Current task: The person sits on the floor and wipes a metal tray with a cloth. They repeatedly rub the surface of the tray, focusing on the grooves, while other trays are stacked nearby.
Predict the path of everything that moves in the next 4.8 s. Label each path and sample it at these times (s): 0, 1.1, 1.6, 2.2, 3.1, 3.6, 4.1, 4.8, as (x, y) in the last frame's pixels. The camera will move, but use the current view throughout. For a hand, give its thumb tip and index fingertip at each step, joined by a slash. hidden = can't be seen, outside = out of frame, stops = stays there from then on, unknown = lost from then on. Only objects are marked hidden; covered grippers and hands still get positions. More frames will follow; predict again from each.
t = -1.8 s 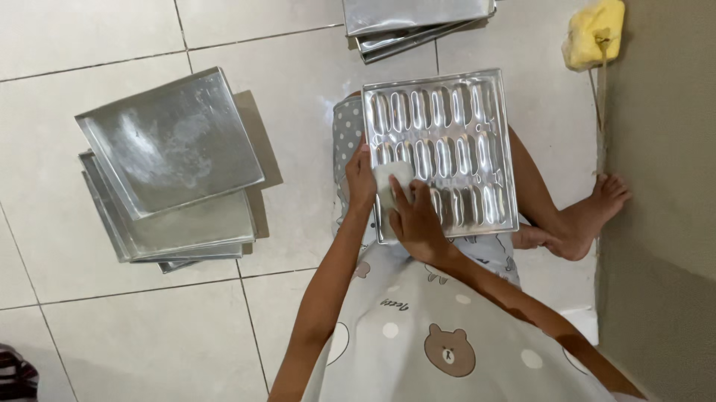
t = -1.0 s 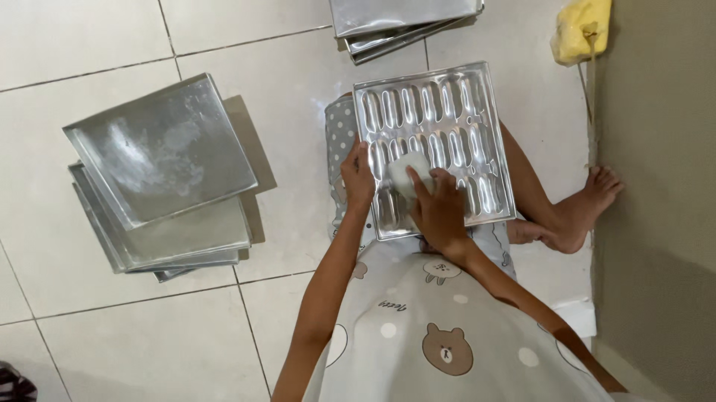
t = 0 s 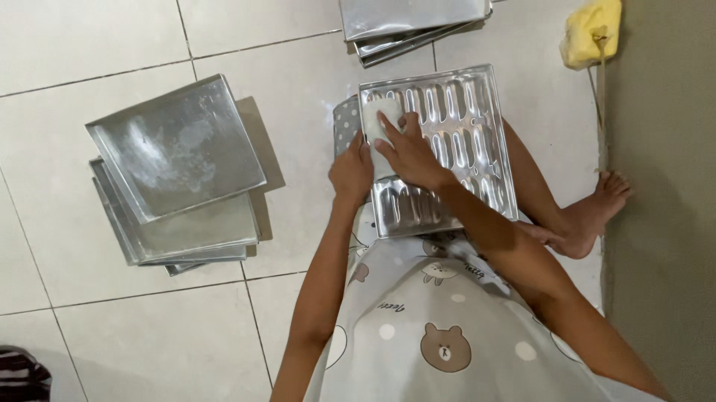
grooved metal baking tray: (437, 152) (425, 154) (419, 156) (416, 155) (412, 150) stops
pale green sponge cloth: (384, 134) (394, 150) (401, 198) (409, 180) (429, 189) (432, 145) (449, 137) (460, 160)
left hand: (367, 145)/(362, 132) (404, 124)/(395, 84) (417, 194)/(410, 156) (430, 177)/(421, 136) (438, 184)/(442, 145) (442, 123)/(435, 78) (461, 119)/(449, 79) (479, 138)/(472, 104)
right hand: (377, 143)/(378, 117) (480, 141)/(485, 123) (477, 141)/(481, 125) (478, 140)/(481, 127) (474, 134)/(473, 122) (477, 137)/(470, 127) (479, 130)/(474, 118) (482, 135)/(475, 124)

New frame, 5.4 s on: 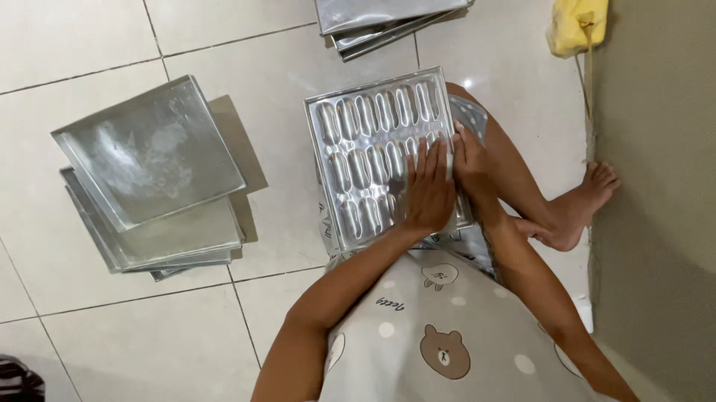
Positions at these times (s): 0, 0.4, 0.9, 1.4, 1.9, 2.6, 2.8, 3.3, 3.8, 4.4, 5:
pale green sponge cloth: (437, 190) (431, 112) (439, 179) (427, 189) (415, 115) (394, 119) (393, 135) (392, 139) (386, 194) (384, 184) (369, 125)
left hand: (453, 181)/(445, 143) (438, 87)/(425, 50) (457, 157)/(451, 129) (428, 172)/(434, 131) (427, 93)/(410, 54) (417, 107)/(403, 74) (408, 134)/(407, 99) (411, 131)/(402, 90) (406, 200)/(407, 162) (398, 178)/(394, 137) (379, 106)/(357, 64)

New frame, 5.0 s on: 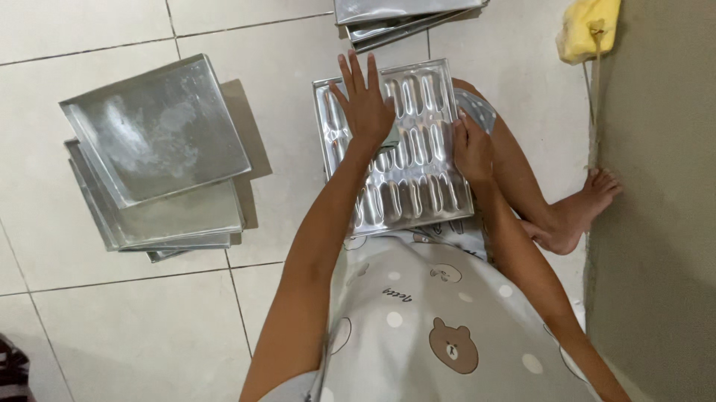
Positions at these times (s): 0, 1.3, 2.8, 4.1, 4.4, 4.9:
grooved metal baking tray: (393, 147) (393, 123) (390, 133) (388, 129) stops
pale green sponge cloth: (377, 116) (361, 169) (377, 170) (401, 81) (420, 158) (424, 95)
left hand: (388, 98)/(370, 54) (379, 165)/(373, 126) (394, 189)/(396, 151) (421, 95)/(421, 51) (436, 176)/(445, 139) (456, 107)/(443, 64)
right hand: (460, 120)/(458, 109) (458, 98)/(460, 82) (446, 103)/(450, 92) (452, 96)/(443, 100) (447, 100)/(446, 93) (457, 102)/(452, 90)

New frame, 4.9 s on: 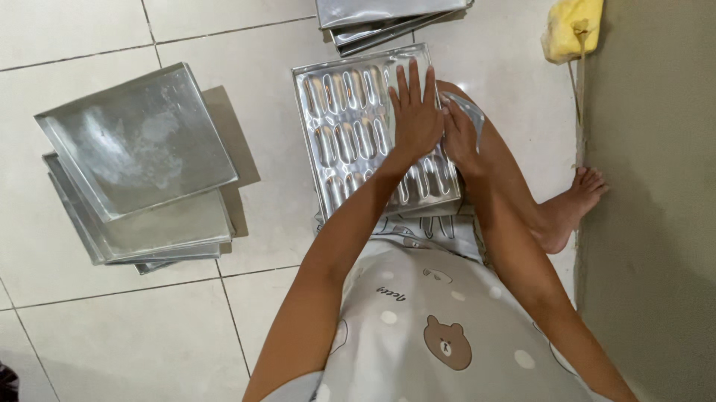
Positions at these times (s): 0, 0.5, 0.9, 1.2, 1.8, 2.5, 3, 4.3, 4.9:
pale green sponge cloth: (412, 100) (419, 128) (418, 118) (420, 152) (413, 161) (391, 160) (379, 93) (374, 170) (348, 178)
left hand: (445, 111)/(430, 69) (444, 138)/(429, 98) (443, 120)/(424, 86) (442, 178)/(431, 131) (429, 178)/(432, 136) (406, 178)/(406, 136) (400, 112)/(379, 61) (386, 173)/(375, 129) (359, 175)/(352, 134)
right hand: (445, 108)/(440, 95) (442, 104)/(438, 93) (439, 107)/(436, 95) (435, 107)/(437, 93) stops

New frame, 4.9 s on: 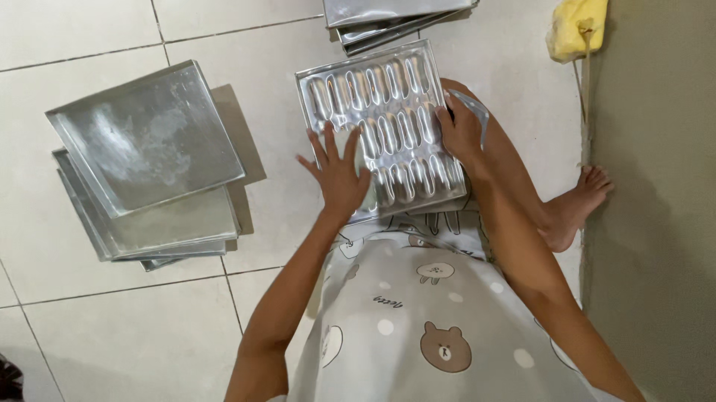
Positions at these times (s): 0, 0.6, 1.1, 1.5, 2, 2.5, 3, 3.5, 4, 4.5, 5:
pale green sponge cloth: (352, 174) (347, 98) (389, 166) (392, 103) (426, 122) (431, 164) (419, 89) (423, 131) (421, 156) (405, 135) (393, 99)
left hand: (363, 171)/(356, 130) (357, 84)/(343, 45) (399, 169)/(399, 129) (403, 100)/(395, 58) (440, 121)/(433, 80) (442, 169)/(440, 124) (435, 75)/(408, 32) (433, 129)/(417, 82) (437, 163)/(425, 113) (416, 138)/(406, 91) (402, 101)/(389, 55)
right hand: (437, 109)/(442, 95) (444, 103)/(442, 98) (443, 104)/(438, 105) (441, 102)/(437, 115) (451, 106)/(439, 99) (447, 105)/(439, 95) (447, 105)/(441, 95) (435, 103)/(436, 94) (436, 104)/(436, 98) (429, 118)/(427, 100) (435, 123)/(436, 101)

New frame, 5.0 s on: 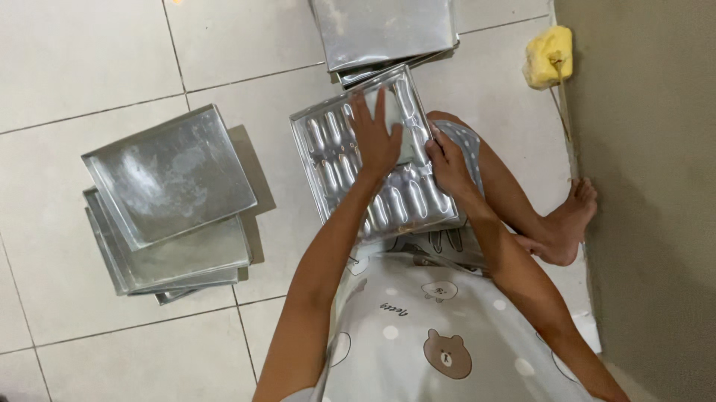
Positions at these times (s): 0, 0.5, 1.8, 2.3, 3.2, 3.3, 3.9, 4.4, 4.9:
grooved metal baking tray: (375, 157) (378, 153) (390, 163) (390, 162) (387, 161) stops
pale green sponge cloth: (388, 125) (408, 133) (415, 147) (436, 187) (428, 167) (418, 139) (421, 187) (407, 149) (386, 131)
left hand: (397, 127)/(383, 88) (422, 131)/(414, 87) (428, 147)/(418, 108) (444, 193)/(441, 157) (439, 163)/(433, 132) (427, 135)/(418, 102) (429, 185)/(424, 152) (414, 147)/(409, 114) (393, 130)/(394, 100)
right hand: (428, 143)/(427, 125) (433, 137)/(433, 119) (441, 144)/(441, 131) (445, 140)/(436, 131) (446, 142)/(436, 129) (445, 143)/(439, 128) (440, 144)/(433, 140) (444, 145)/(437, 131) (443, 144)/(441, 158)

